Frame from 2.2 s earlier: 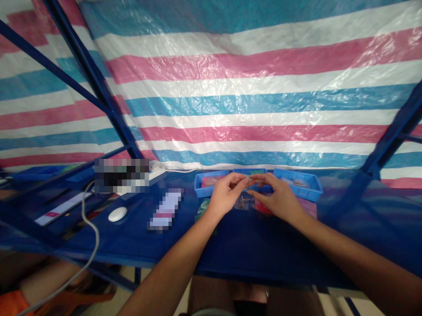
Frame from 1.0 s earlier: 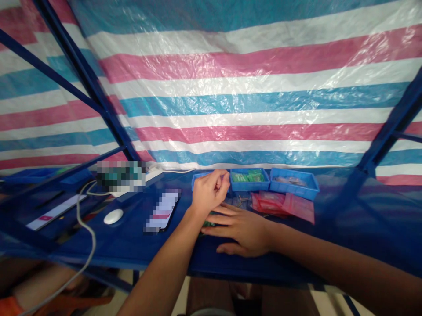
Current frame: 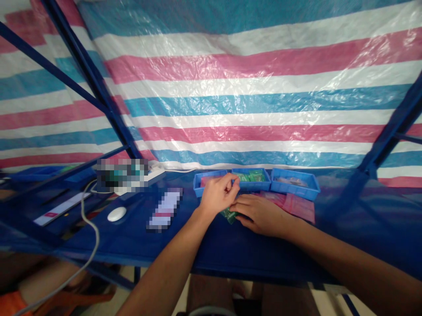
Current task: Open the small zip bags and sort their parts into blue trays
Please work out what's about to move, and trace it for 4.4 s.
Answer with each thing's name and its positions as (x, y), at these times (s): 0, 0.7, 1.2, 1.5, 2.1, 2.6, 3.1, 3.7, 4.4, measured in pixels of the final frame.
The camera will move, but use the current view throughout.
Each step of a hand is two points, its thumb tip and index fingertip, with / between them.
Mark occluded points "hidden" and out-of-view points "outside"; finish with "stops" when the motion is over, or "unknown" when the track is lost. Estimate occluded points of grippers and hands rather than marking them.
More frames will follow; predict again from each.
small zip bag of green parts: (229, 213) (238, 199) (245, 179) stops
left hand: (238, 183)/(238, 184) (240, 181)/(242, 179) (245, 186)/(245, 174) (249, 188)/(247, 179) (248, 186)/(246, 181) (250, 185)/(247, 175) (246, 180)/(245, 176) (247, 183)/(243, 177) (248, 183)/(245, 181)
right hand: (238, 218)/(231, 217) (245, 197)/(240, 194) (250, 186)/(251, 180) (251, 186)/(251, 181) (250, 185)/(250, 184) (252, 182)/(252, 183) (248, 189)/(246, 181) (254, 179)/(254, 178) (254, 181)/(252, 172)

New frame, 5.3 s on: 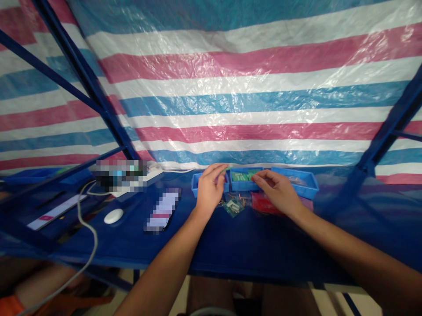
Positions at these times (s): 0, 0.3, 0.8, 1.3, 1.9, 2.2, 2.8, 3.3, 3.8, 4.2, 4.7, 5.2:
small zip bag of green parts: (228, 172) (243, 175) (248, 178) (248, 178) hidden hidden hidden hidden hidden hidden hidden hidden
pink zip bag of metal parts: (264, 204) (264, 204) (256, 204) (256, 204) (255, 197) (250, 192) (245, 188) (248, 188) (249, 179) (236, 185) (241, 185) (243, 184)
left hand: (224, 174)/(231, 167) (238, 179)/(245, 171) (241, 183)/(244, 176) (243, 183)/(247, 180) (253, 195)/(254, 177) (248, 186)/(248, 175) (245, 182)/(240, 172) (247, 183)/(243, 179) (253, 194)/(248, 183) (239, 176)/(232, 168) (247, 184)/(242, 173) (244, 183)/(241, 173)
right hand: (255, 178)/(253, 181) (248, 189)/(248, 192) (248, 219)/(241, 198) (252, 194)/(242, 193) (256, 181)/(247, 178) (254, 180)/(250, 171) (253, 181)/(252, 179) (252, 182)/(250, 180) (258, 174)/(256, 174) (260, 172)/(261, 169) (256, 177)/(254, 177) (257, 177)/(256, 176)

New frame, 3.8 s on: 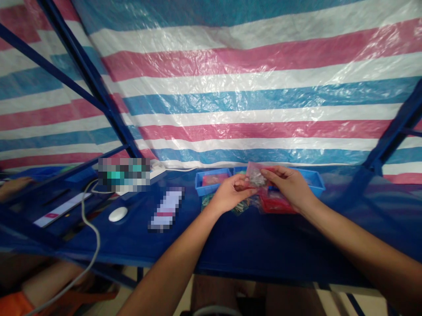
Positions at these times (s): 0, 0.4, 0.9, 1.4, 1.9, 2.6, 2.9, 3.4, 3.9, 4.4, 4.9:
pink zip bag of metal parts: (256, 176) (243, 182) (249, 183) (251, 182) (250, 186) (251, 181) (256, 182) (252, 178) (255, 178) (255, 178) (250, 177)
left hand: (258, 192)/(253, 181) (244, 174)/(237, 166) (252, 182)/(247, 171) (250, 181)/(245, 171) (251, 183)/(247, 174) (249, 176)/(252, 179) (248, 178)/(244, 164) (248, 176)/(249, 178) (256, 185)/(249, 171) (253, 183)/(245, 170) (250, 179)/(244, 168)
right hand: (264, 172)/(261, 172) (265, 170)/(267, 167) (261, 175)/(259, 175) (263, 175)/(262, 174) (260, 179)/(259, 178) (265, 172)/(267, 162) (262, 175)/(264, 174) (265, 171)/(263, 170) (264, 172)/(264, 172) (264, 173)/(264, 174) (257, 183)/(256, 177)

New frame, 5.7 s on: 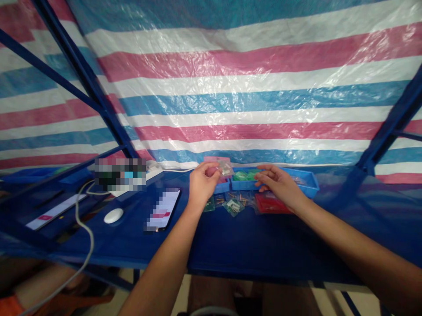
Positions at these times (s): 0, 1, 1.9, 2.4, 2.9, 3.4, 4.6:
pink zip bag of metal parts: (220, 169) (220, 177) (206, 181) stops
pink zip bag of metal parts: (272, 205) (272, 205) (271, 206) (270, 200) (270, 203) (267, 205) (250, 178)
left hand: (220, 170)/(220, 166) (218, 174)/(214, 181) (247, 189)/(251, 189) (253, 196)/(256, 179) (254, 201)/(259, 200) (248, 202)/(255, 203) (249, 183)/(240, 169)
right hand: (257, 176)/(257, 170) (263, 219)/(262, 202) (265, 206)/(264, 210) (263, 183)/(260, 181) (258, 191)/(257, 194) (265, 197)/(258, 198) (254, 182)/(254, 172)

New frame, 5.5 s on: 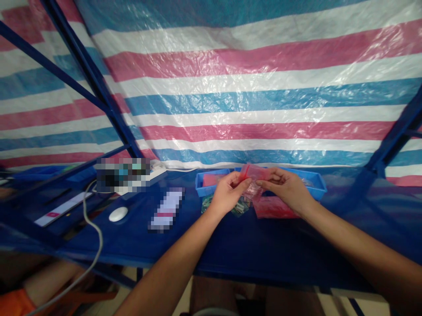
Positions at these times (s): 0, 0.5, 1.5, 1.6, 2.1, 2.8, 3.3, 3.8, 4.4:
pink zip bag of metal parts: (255, 180) (257, 181) (258, 178) (261, 175) (251, 175) (258, 174) (228, 165) (222, 175) (222, 177)
left hand: (252, 181)/(249, 182) (261, 191)/(258, 191) (249, 177)/(250, 174) (248, 177)/(247, 173) (248, 177)/(250, 182) (256, 187)/(251, 174) (222, 169)/(214, 158) (211, 175)/(213, 166) (215, 179)/(216, 177)
right hand: (259, 182)/(260, 177) (258, 180)/(257, 180) (261, 179)/(261, 177) (263, 176)/(264, 177) (264, 174)/(259, 176) (264, 175)/(266, 175) (260, 180)/(258, 175) (258, 182)/(257, 177) (251, 201)/(248, 194)

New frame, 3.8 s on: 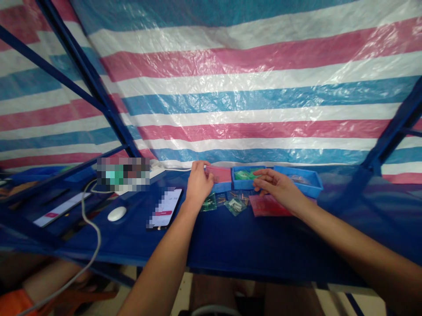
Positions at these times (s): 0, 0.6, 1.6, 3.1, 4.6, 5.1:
pink zip bag of metal parts: (220, 175) (220, 176) (209, 177) stops
small zip bag of green parts: (235, 205) (235, 205) (236, 205) (249, 180) (247, 177) (247, 177)
left hand: (209, 174)/(210, 165) (212, 178)/(214, 176) (238, 180)/(241, 181) (252, 188)/(248, 176) (250, 184)/(247, 171) (247, 183)/(250, 177)
right hand: (255, 181)/(254, 176) (248, 199)/(245, 193) (244, 211)/(244, 214) (254, 181)/(255, 176) (254, 182)/(253, 178) (258, 175)/(254, 178)

